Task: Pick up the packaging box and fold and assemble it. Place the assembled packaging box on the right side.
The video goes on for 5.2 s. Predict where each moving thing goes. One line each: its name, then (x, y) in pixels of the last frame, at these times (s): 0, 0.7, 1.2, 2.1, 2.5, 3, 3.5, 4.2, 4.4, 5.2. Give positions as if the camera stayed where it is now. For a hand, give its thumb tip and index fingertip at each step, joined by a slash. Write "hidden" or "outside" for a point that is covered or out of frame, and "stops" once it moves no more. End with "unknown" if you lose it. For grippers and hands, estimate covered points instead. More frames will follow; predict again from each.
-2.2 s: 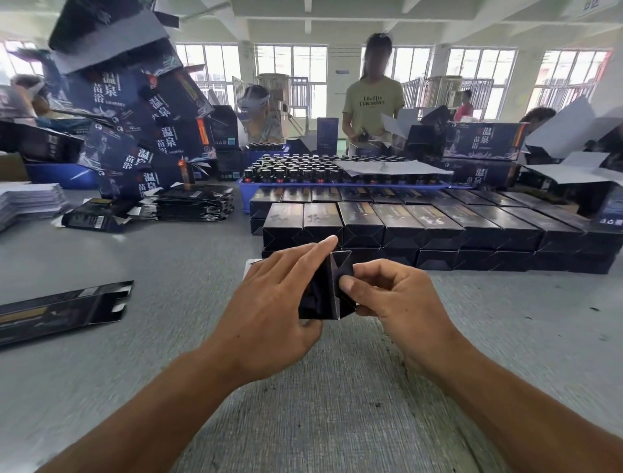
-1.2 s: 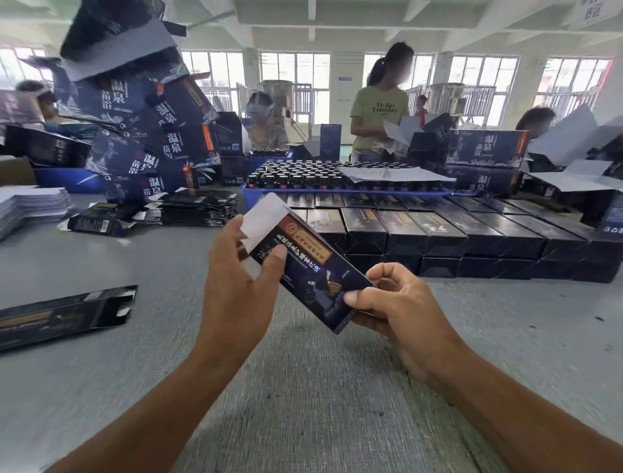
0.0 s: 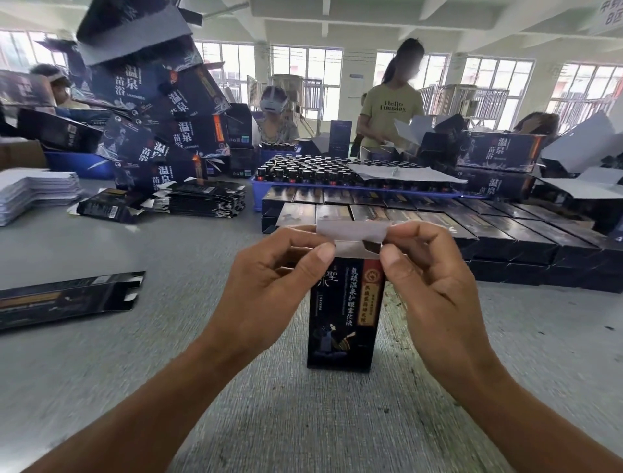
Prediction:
black printed packaging box: (345, 307) (346, 306) (343, 304) (256, 313) (227, 254) (253, 241) stops
black printed packaging box: (60, 299) (60, 299) (60, 299) (60, 299) (60, 299) (60, 303) (214, 329) (281, 353) (270, 354) (303, 329)
left hand: (330, 250)/(335, 246) (328, 245)/(330, 208) (342, 279)/(340, 238) (236, 248)/(230, 272) (180, 255)/(174, 273) (149, 256)/(152, 253) (282, 287)/(261, 291) (346, 349)/(303, 303) (324, 346)/(310, 280) (370, 387)/(359, 263)
right hand: (392, 255)/(384, 231) (387, 258)/(370, 236) (380, 256)/(366, 236) (273, 355)/(265, 311) (235, 269)/(238, 257) (256, 305)/(243, 274) (350, 314)/(340, 298) (354, 307)/(347, 294) (357, 300)/(352, 287) (358, 282)/(354, 288)

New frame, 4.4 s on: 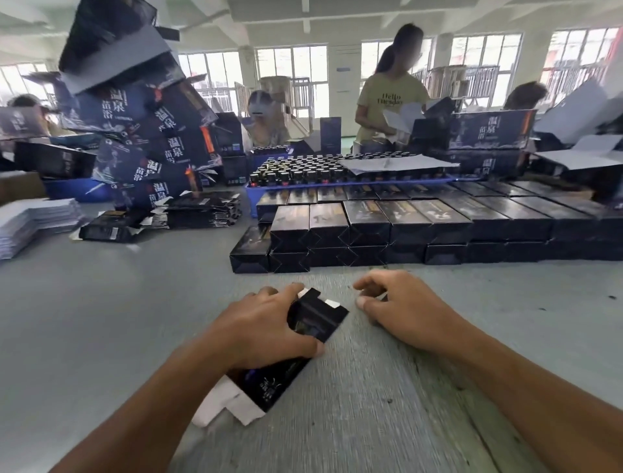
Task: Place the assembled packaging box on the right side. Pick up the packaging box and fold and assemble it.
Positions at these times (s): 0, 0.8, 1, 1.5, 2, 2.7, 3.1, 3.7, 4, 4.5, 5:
black printed packaging box: (277, 356) (306, 329) (296, 314) (295, 295) (302, 283) (303, 277) (299, 274) (307, 273) (312, 278) (316, 280) (318, 263)
left hand: (325, 344)/(308, 280) (371, 379)/(351, 259) (355, 347)/(328, 242) (333, 331)/(326, 250) (332, 318)/(346, 259) (316, 309)/(332, 256) (305, 305)/(326, 255) (321, 305)/(328, 229) (329, 311)/(331, 226) (335, 313)/(334, 226) (333, 305)/(332, 224)
right hand: (355, 296)/(349, 283) (353, 277)/(350, 284) (348, 275)/(347, 271) (359, 299)/(357, 284) (352, 278)/(340, 249) (354, 274)/(336, 255) (339, 305)/(328, 254) (343, 283)/(340, 254) (344, 267)/(343, 253) (343, 269)/(345, 268) (347, 274)/(353, 245)

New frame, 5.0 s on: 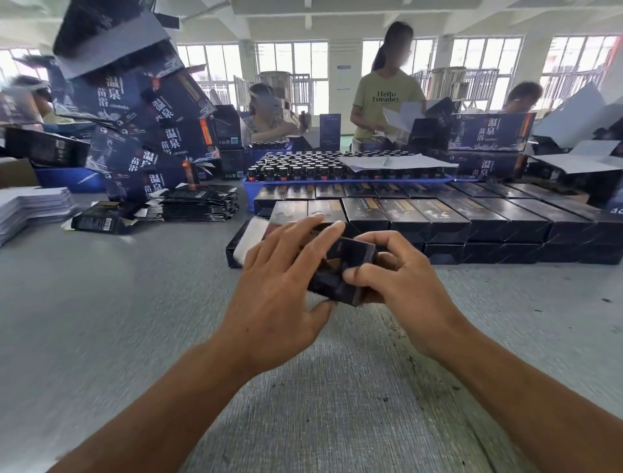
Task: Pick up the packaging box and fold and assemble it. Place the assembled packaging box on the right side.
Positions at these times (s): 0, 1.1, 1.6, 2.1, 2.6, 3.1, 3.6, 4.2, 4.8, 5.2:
black printed packaging box: (316, 259) (335, 290) (335, 292) (335, 291) (335, 292) (332, 292) (340, 283) (285, 249) (241, 226) (240, 225)
left hand: (330, 302)/(332, 220) (317, 256)/(321, 234) (316, 247)/(321, 230) (311, 241)/(316, 204) (310, 245)/(319, 233) (314, 248)/(320, 224) (334, 298)/(319, 252) (263, 230)/(251, 223) (191, 260)/(179, 259) (194, 258)/(185, 260)
right hand: (345, 271)/(352, 241) (368, 236)/(344, 229) (378, 225)/(360, 210) (370, 239)/(354, 230) (357, 243)/(356, 232) (356, 243)/(354, 233) (372, 240)/(367, 221) (298, 310)/(296, 248) (234, 250)/(242, 214) (240, 251)/(244, 212)

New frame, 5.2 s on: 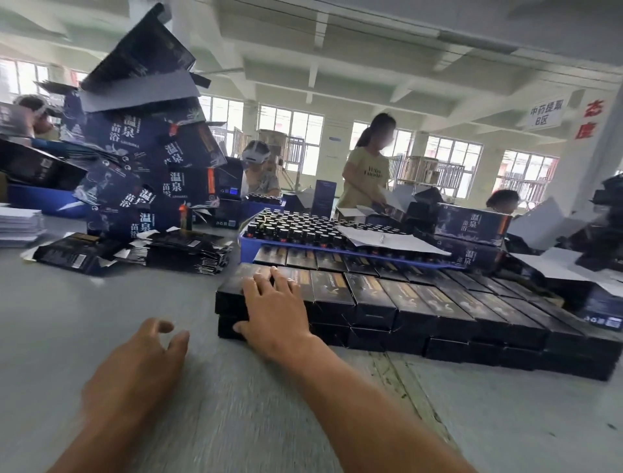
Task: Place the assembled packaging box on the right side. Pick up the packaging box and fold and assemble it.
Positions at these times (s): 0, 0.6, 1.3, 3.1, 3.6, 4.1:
black printed packaging box: (75, 254) (75, 254) (75, 254) hidden hidden (354, 433)
left hand: (185, 326)/(171, 326) (182, 333)/(175, 340) unknown
right hand: (236, 321)/(247, 277) (283, 436)/(272, 389) unknown

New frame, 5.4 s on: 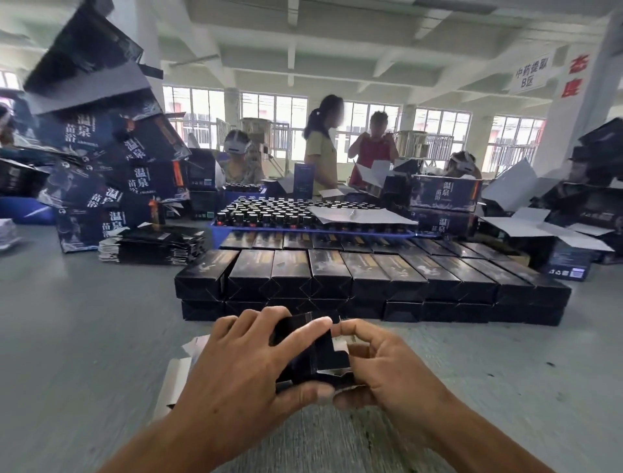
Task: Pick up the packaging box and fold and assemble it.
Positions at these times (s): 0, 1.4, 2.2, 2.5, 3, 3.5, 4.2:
black printed packaging box: (287, 356) (275, 341) (270, 340) (272, 339) (291, 351) (292, 352) (290, 347)
left hand: (330, 379)/(320, 316) (299, 383)/(316, 320) (302, 378)/(315, 326) (307, 377)/(311, 308) (317, 382)/(310, 301) (320, 391)/(313, 303) (328, 391)/(309, 297)
right hand: (324, 352)/(317, 335) (330, 339)/(314, 321) (317, 353)/(330, 329) (325, 342)/(316, 331) (323, 345)/(318, 332) (316, 347)/(318, 338) (318, 344)/(324, 336)

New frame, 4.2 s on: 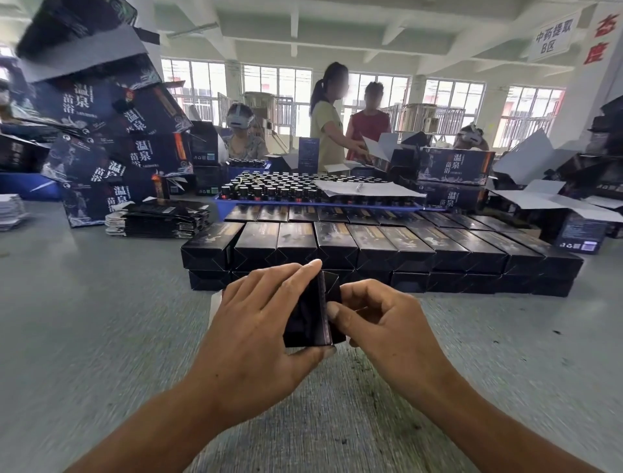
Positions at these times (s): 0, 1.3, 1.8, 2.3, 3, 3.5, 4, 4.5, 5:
black printed packaging box: (297, 310) (305, 312) (305, 303) (310, 307) (341, 255) (314, 313) (320, 325) stops
left hand: (334, 352)/(316, 261) (338, 365)/(318, 268) (337, 359)/(318, 263) (346, 368)/(323, 254) (291, 277)/(259, 219) (292, 294)/(294, 236) (306, 294)/(310, 274) (305, 291)/(314, 267) (305, 276)/(299, 231)
right hand: (325, 308)/(330, 300) (333, 303)/(334, 311) (337, 302)/(335, 302) (340, 302)/(338, 302) (361, 315)/(353, 279) (335, 297)/(352, 233) (358, 282)/(336, 256) (356, 278)/(344, 261) (356, 281)/(341, 265)

